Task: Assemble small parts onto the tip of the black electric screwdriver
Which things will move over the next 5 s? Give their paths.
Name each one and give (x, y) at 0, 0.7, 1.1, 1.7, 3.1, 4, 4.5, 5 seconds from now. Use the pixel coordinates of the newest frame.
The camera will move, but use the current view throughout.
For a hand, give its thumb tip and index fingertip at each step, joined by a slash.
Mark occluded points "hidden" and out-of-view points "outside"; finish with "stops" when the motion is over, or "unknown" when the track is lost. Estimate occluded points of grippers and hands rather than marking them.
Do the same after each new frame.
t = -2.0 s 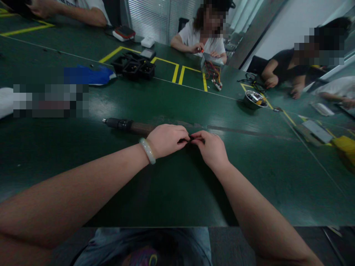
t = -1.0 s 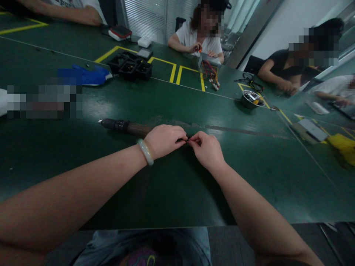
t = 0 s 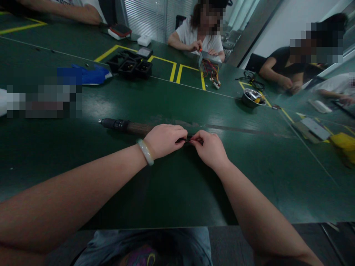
black corded electric screwdriver: (143, 129) (142, 130) (143, 129) (144, 131) hidden (208, 114) (161, 137) (152, 136)
left hand: (185, 141)/(185, 139) (185, 141)/(186, 139) (185, 141)/(186, 139) (193, 151)/(192, 145) (190, 180)/(188, 175) (192, 178)/(190, 173) (186, 151)/(196, 128) (189, 145)/(193, 130)
right hand: (193, 141)/(192, 141) (192, 139)/(191, 139) (191, 141)/(186, 132) (191, 140)/(187, 137) unknown

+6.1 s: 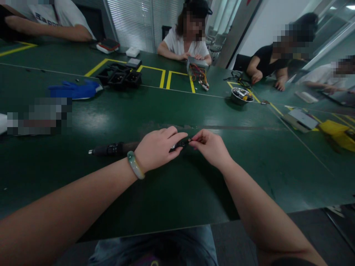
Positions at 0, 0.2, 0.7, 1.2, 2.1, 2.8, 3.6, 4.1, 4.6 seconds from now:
black corded electric screwdriver: (137, 148) (137, 147) (130, 147) (131, 146) (132, 146) (135, 141) stops
left hand: (181, 147)/(183, 138) (180, 148)/(183, 142) (176, 149)/(178, 145) (175, 149)/(178, 145) (177, 149)/(180, 143) (178, 150)/(179, 142) (176, 150)/(186, 137) (178, 148)/(181, 143) (178, 146)/(179, 144)
right hand: (191, 143)/(193, 141) (187, 151)/(190, 150) (184, 154)/(182, 153) (181, 148)/(180, 150) (183, 148)/(182, 149) (183, 146)/(182, 145) (179, 146)/(182, 147) (183, 147)/(181, 146) (192, 147)/(186, 147)

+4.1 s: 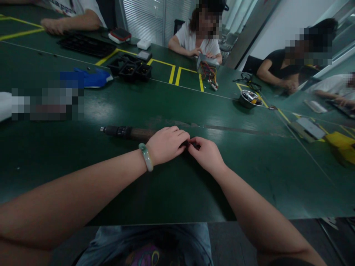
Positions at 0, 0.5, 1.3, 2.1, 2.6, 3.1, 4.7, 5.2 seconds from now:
left hand: (185, 145)/(188, 141) (185, 143)/(186, 141) (186, 144)/(186, 141) (187, 144)/(186, 142) (187, 144)/(187, 137) (188, 145)/(188, 136) (189, 185)/(185, 180) (190, 184)/(185, 179)
right hand: (189, 145)/(188, 144) (199, 146)/(193, 144) (194, 144)/(194, 144) (193, 143)/(192, 136) (193, 139)/(188, 138) (193, 141)/(189, 140) unknown

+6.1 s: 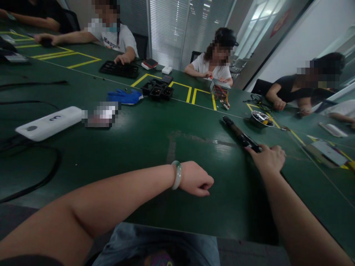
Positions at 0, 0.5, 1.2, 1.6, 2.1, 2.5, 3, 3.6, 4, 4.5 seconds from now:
black corded electric screwdriver: (240, 134) (222, 132) (163, 149) (166, 149) (166, 147) stops
left hand: (208, 195)/(203, 189) (210, 182)/(212, 177) (199, 155)/(203, 144) (200, 163)/(201, 156) (202, 161)/(201, 156) (202, 159)/(202, 155) stops
right hand: (247, 148)/(259, 146) (228, 142)/(236, 138) (231, 185)/(238, 176) (284, 173)/(282, 174) (235, 147)/(230, 147) (222, 161)/(224, 163) (224, 162)/(225, 164) (211, 159)/(211, 159) stops

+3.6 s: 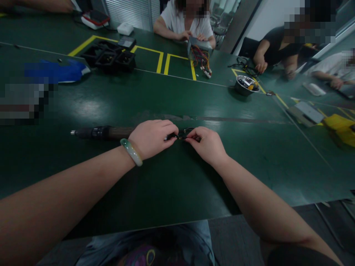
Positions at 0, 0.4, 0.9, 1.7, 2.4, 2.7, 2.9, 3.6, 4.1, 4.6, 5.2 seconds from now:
black corded electric screwdriver: (123, 134) (124, 134) (124, 133) (124, 134) (123, 133) (123, 133) (123, 133) (123, 133) (124, 133) (142, 132) (282, 143)
left hand: (176, 138)/(176, 135) (176, 138)/(177, 134) (176, 139)/(177, 135) (176, 138)/(176, 135) (177, 139)/(176, 136) (177, 138)/(177, 136) (177, 138)/(178, 135) (178, 137)/(178, 135) (176, 139)/(178, 132) (183, 176)/(180, 176) (180, 175)/(182, 174)
right hand: (188, 140)/(188, 139) (187, 141)/(188, 141) (187, 142)/(188, 142) (186, 141)/(186, 143) (186, 140)/(187, 142) (187, 139)/(187, 140) (186, 138)/(187, 139) (183, 137)/(187, 136) (183, 136)/(186, 137) (194, 136)/(196, 136) (312, 173)/(316, 175)

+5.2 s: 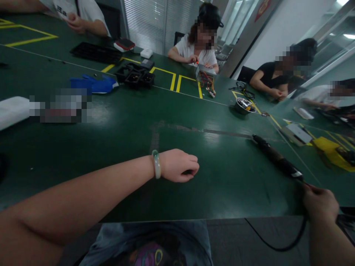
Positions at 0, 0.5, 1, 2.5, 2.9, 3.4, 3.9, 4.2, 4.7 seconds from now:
black corded electric screwdriver: (276, 157) hidden hidden (167, 133) (162, 134) (141, 138) (145, 136) stops
left hand: (191, 176)/(192, 175) (191, 177)/(192, 175) (192, 177)/(192, 175) (192, 142)/(192, 126) (186, 143)/(191, 133) (169, 148)/(173, 141) (182, 147)/(182, 143) (184, 148)/(183, 142) (187, 150)/(181, 144)

